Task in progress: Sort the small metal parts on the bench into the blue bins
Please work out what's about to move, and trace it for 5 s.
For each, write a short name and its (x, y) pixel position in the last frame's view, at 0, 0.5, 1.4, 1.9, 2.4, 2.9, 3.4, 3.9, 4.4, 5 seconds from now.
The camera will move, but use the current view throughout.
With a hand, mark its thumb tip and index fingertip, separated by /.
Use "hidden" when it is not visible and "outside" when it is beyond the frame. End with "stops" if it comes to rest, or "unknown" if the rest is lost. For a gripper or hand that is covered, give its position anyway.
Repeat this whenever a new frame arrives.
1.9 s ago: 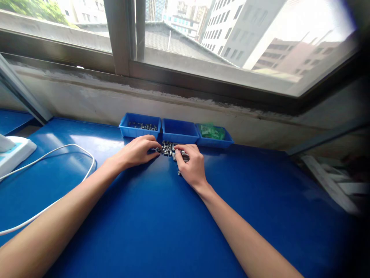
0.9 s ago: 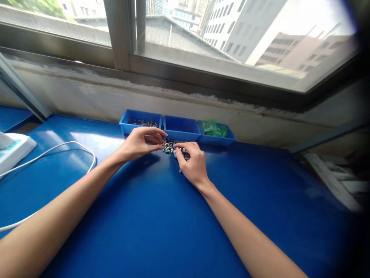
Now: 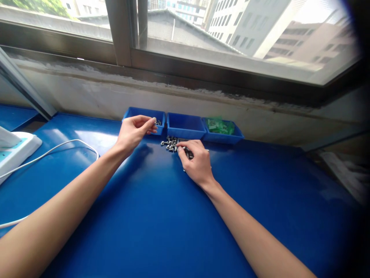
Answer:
small metal part: hidden hidden (163, 143) (169, 137) (166, 135) (141, 117) hidden hidden hidden hidden
left hand: (159, 119)/(156, 123) (157, 122)/(157, 122) (161, 144)/(162, 145) (172, 139)/(166, 142) (169, 136)/(165, 135) (142, 116)/(140, 114) (164, 147)/(168, 142) (164, 148)/(169, 141) (165, 148)/(169, 145) (166, 149)/(169, 148)

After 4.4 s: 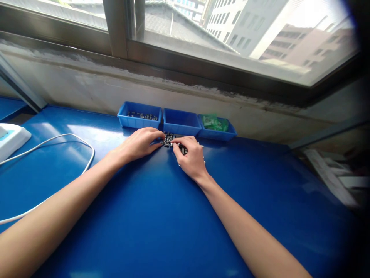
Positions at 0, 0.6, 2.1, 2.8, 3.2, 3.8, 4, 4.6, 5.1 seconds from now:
small metal part: (164, 141) (163, 142) (156, 121) hidden hidden hidden hidden hidden hidden
left hand: (162, 143)/(165, 139) (162, 143)/(165, 143) (159, 118)/(154, 118) (160, 142)/(164, 140) (159, 141)/(161, 142) (160, 141)/(162, 141) (161, 136)/(161, 138) (157, 141)/(160, 140) (167, 138)/(163, 136)

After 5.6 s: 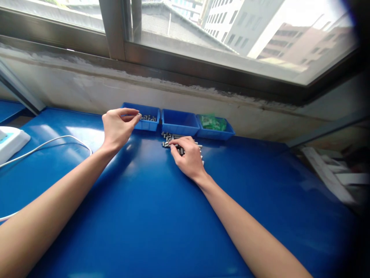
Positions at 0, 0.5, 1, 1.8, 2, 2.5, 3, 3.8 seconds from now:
small metal part: hidden (166, 148) (161, 138) (161, 136) (159, 130) (136, 110) hidden hidden
small metal part: hidden hidden hidden hidden hidden hidden (166, 143) (161, 130)
left hand: (142, 116)/(140, 113) (166, 151)/(167, 146) (162, 139)/(165, 138) (164, 138)/(161, 134) (164, 133)/(158, 129) (137, 106)/(137, 110) (166, 147)/(170, 141) (164, 133)/(163, 130)

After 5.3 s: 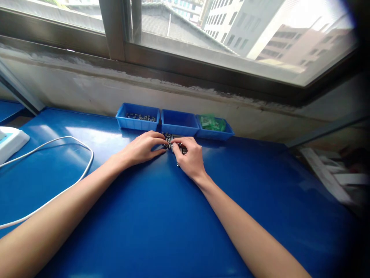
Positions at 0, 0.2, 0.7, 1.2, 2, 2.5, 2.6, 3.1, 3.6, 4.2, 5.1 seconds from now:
small metal part: (166, 147) (165, 145) (162, 130) (148, 118) hidden hidden hidden hidden hidden hidden hidden
small metal part: hidden hidden hidden hidden hidden (166, 147) (166, 145) (161, 129) (138, 113) (133, 113) hidden
left hand: (166, 150)/(169, 145) (165, 148)/(166, 147) (164, 133)/(164, 128) (152, 114)/(150, 124) (161, 132)/(162, 130) (167, 150)/(168, 149) (165, 147)/(167, 146) (165, 130)/(161, 131) (142, 111)/(135, 111) (134, 111)/(128, 109) (164, 148)/(168, 146)

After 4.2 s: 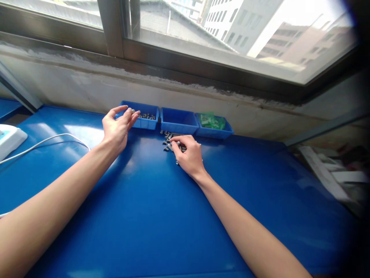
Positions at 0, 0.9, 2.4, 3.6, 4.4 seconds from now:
small metal part: hidden (165, 143) (159, 125) hidden hidden
left hand: (133, 108)/(127, 107) (163, 146)/(168, 144) (163, 129)/(161, 126) (158, 126)/(159, 123) (160, 141)/(162, 141)

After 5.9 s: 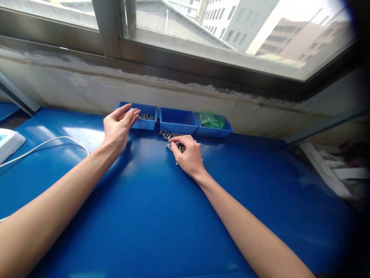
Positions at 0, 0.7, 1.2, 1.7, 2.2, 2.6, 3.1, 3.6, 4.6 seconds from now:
small metal part: hidden (165, 138) (160, 139) (153, 138) (160, 132) (140, 112) hidden hidden hidden
left hand: (138, 107)/(134, 105) (163, 145)/(171, 140) (159, 140)/(161, 138) (155, 138)/(157, 140) (166, 136)/(160, 129) (143, 112)/(140, 110) (151, 128)/(153, 118) (154, 131)/(161, 122) (161, 142)/(169, 131)
right hand: (173, 143)/(169, 144) (174, 143)/(169, 143) (173, 142)/(168, 143) (173, 143)/(168, 144) (173, 143)/(168, 143) (173, 143)/(168, 144) (173, 141)/(172, 129) (173, 142)/(170, 136) (165, 146)/(167, 135)

